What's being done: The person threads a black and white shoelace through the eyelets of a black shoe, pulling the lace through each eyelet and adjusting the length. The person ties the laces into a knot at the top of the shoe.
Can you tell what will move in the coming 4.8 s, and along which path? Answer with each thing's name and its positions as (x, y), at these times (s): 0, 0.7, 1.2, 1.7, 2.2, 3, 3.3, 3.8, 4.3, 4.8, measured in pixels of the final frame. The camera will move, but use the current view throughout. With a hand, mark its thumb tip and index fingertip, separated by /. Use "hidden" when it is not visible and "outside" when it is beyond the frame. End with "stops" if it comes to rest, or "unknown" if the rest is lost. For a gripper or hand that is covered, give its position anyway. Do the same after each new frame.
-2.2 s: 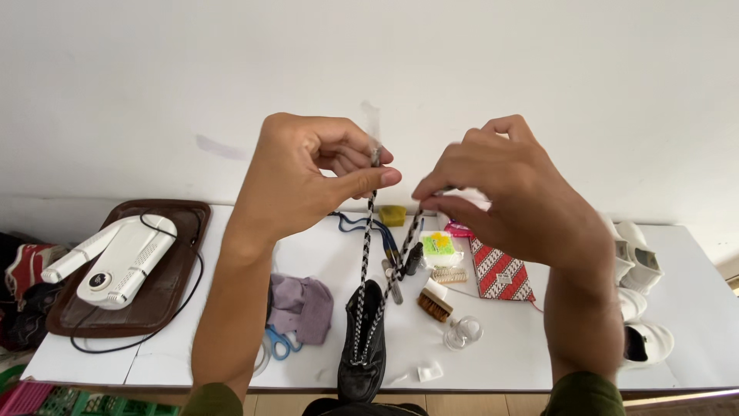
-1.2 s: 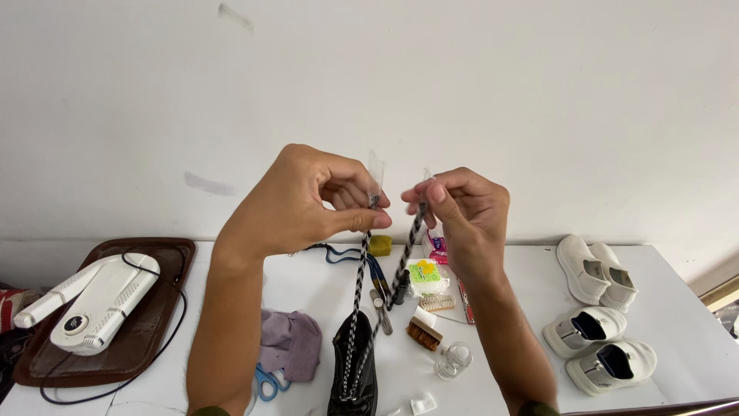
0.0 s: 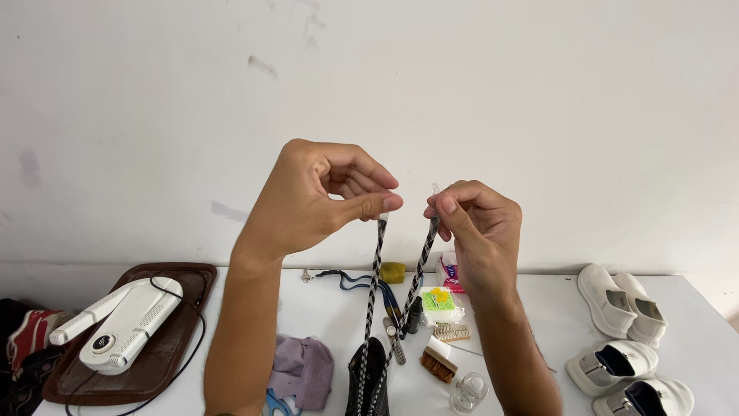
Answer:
black and white shoelace: (371, 310) (370, 321) (372, 323) (371, 321) (380, 402) outside outside outside stops
left hand: (405, 203)/(395, 192) (411, 207)/(401, 199) (411, 203)/(399, 198) (406, 201)/(395, 194) (309, 395)/(308, 397) outside outside outside outside (342, 412)/(343, 413)
right hand: (443, 196)/(438, 210) (443, 210)/(438, 207) (440, 213)/(436, 213) (433, 212)/(432, 216) (417, 311)/(416, 306) outside outside outside outside outside

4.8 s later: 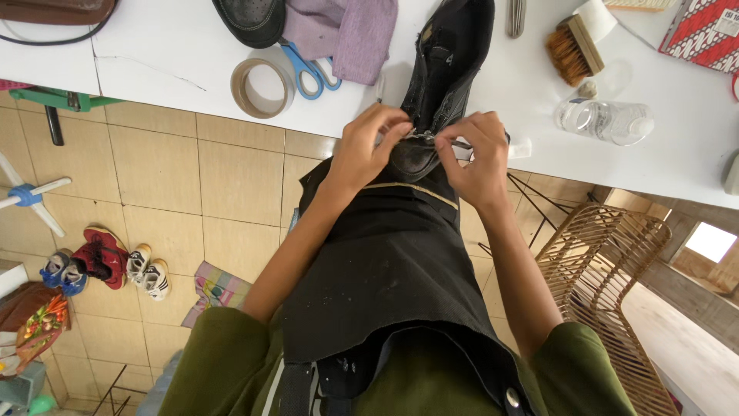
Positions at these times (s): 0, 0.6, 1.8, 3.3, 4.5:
black and white shoelace: (423, 136) (491, 132) (496, 135) stops
right hand: (439, 135)/(440, 140) (421, 116)/(425, 124) (422, 119)/(421, 126) (421, 114)/(422, 117) (424, 118)/(425, 120)

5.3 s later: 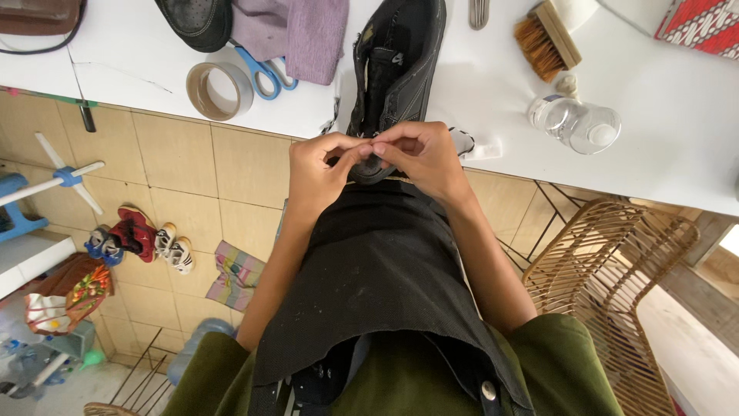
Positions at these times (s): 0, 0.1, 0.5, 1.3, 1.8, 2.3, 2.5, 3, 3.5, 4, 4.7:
black and white shoelace: (375, 139) (370, 140) (353, 143) (349, 143) (367, 137) (351, 134) (351, 133) (347, 131) (349, 130) (348, 128) (343, 127)
left hand: (371, 146)/(371, 141) (366, 150)/(364, 149) (345, 160)/(347, 161) (329, 171)/(332, 173) (361, 131)/(348, 119) (347, 121)/(348, 112) (344, 121)/(347, 113) (342, 121)/(344, 119) (335, 117)/(339, 115) (334, 109)/(332, 123) (333, 107)/(335, 120)
right hand: (375, 150)/(372, 144) (370, 156)/(370, 137) (354, 160)/(350, 159) (344, 169)/(344, 174) (369, 121)/(374, 124) (360, 112)/(365, 115) (357, 105)/(364, 118) (356, 109)/(363, 117) (370, 107)/(365, 119) (371, 107)/(366, 120) (369, 102)/(362, 115)

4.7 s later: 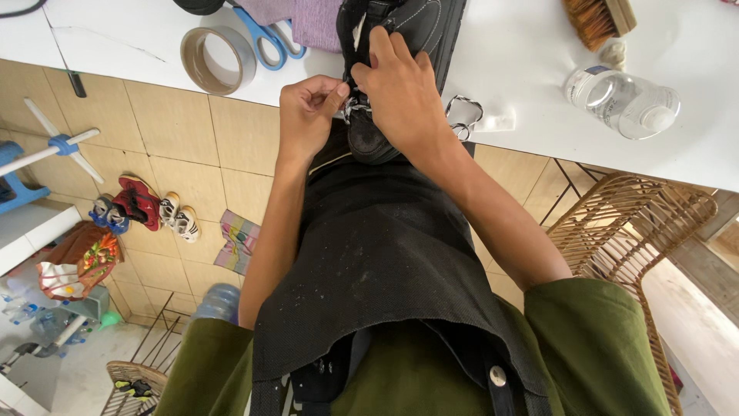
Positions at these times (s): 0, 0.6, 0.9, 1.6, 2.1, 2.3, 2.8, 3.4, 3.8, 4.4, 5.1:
black shoe: (400, 52) (399, 48) (399, 47) (403, 51) (400, 46) (400, 45) (405, 44) (399, 39) (409, 42) stops
black and white shoelace: (358, 106) (353, 108) (354, 109) (367, 114) (368, 119) (367, 110) (376, 115) (371, 114) (377, 107) (452, 117) (360, 105)
left hand: (346, 84)/(349, 98) (350, 87)/(351, 95) (352, 87)/(354, 94) (360, 101)/(359, 91) (356, 98)/(352, 105) (350, 98)/(347, 105) (360, 98)/(353, 107) (358, 116)/(343, 99) (359, 97)/(349, 114) (352, 115)/(349, 92) (377, 110)/(395, 79)
right hand: (387, 78)/(380, 93) (375, 81)/(378, 87) (356, 86)/(373, 90) (367, 85)/(376, 96) (367, 78)/(378, 91) (363, 87)/(378, 89) (373, 80)/(384, 91) (371, 92)/(390, 68) (370, 117)/(361, 89) (364, 106)/(367, 110) (364, 114)/(376, 117)

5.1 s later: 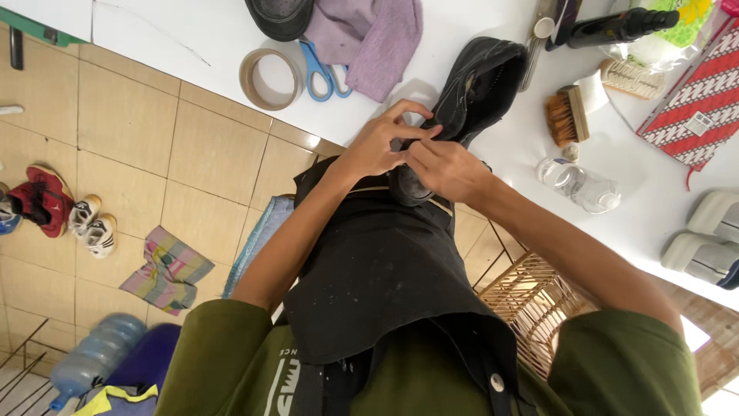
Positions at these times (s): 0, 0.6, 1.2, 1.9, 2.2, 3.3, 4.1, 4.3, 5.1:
black shoe: (462, 113) (462, 115) (468, 109) (465, 127) (465, 127) (466, 134) (470, 129) (467, 122) (470, 121)
black and white shoelace: (406, 148) (398, 145) (390, 156) (444, 159) (437, 165) (419, 161) (437, 170) (431, 166) (437, 170)
left hand: (426, 154)/(438, 135) (426, 158)/(424, 151) (396, 154)/(393, 146) (428, 158)/(416, 150) (431, 157)/(420, 155) (373, 164)/(357, 164) (429, 156)/(423, 157) (425, 157)/(417, 154) (442, 156)/(426, 159)
right hand: (410, 155)/(415, 160) (407, 154)/(405, 151) (356, 171)/(366, 129) (449, 173)/(457, 164) (453, 175)/(454, 179) (448, 178)/(453, 166) (455, 157)/(447, 164) (438, 151)/(452, 150) (446, 181)/(456, 167)

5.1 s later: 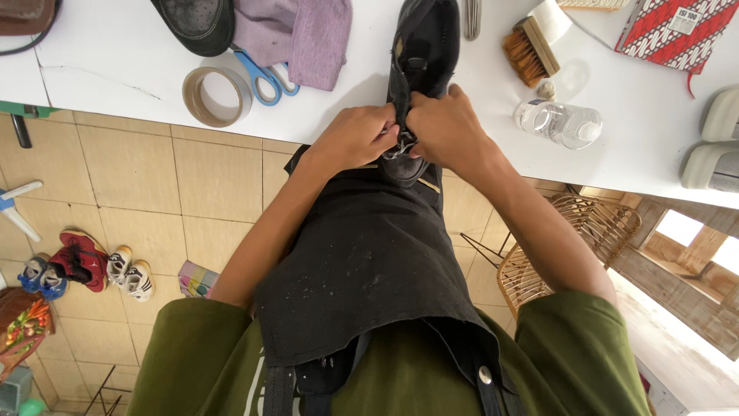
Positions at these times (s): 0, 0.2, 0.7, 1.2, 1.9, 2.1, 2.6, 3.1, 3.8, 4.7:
black shoe: (418, 83) (418, 82) (418, 85) (422, 86) (412, 85) (405, 90) (410, 104) stops
black and white shoelace: (402, 143) (400, 143) (393, 144) (403, 142) (368, 140) (366, 141) (375, 157) (396, 159) (385, 172) (386, 158)
left hand: (400, 127)/(386, 134) (395, 125)/(383, 132) (380, 121)/(378, 142) (395, 124)/(382, 140) (375, 154)/(370, 141) (367, 154)/(363, 147) (362, 181)/(356, 191) (395, 210)/(399, 211) (368, 196)/(387, 160) (388, 185)/(398, 172)
right hand: (416, 152)/(422, 135) (415, 156)/(414, 140) (406, 159)/(406, 143) (413, 152)/(413, 134) (378, 152)/(375, 148) (378, 147)/(375, 142) (372, 171)/(375, 169) (385, 219)/(391, 238) (374, 211)/(367, 213) (391, 174)/(394, 167)

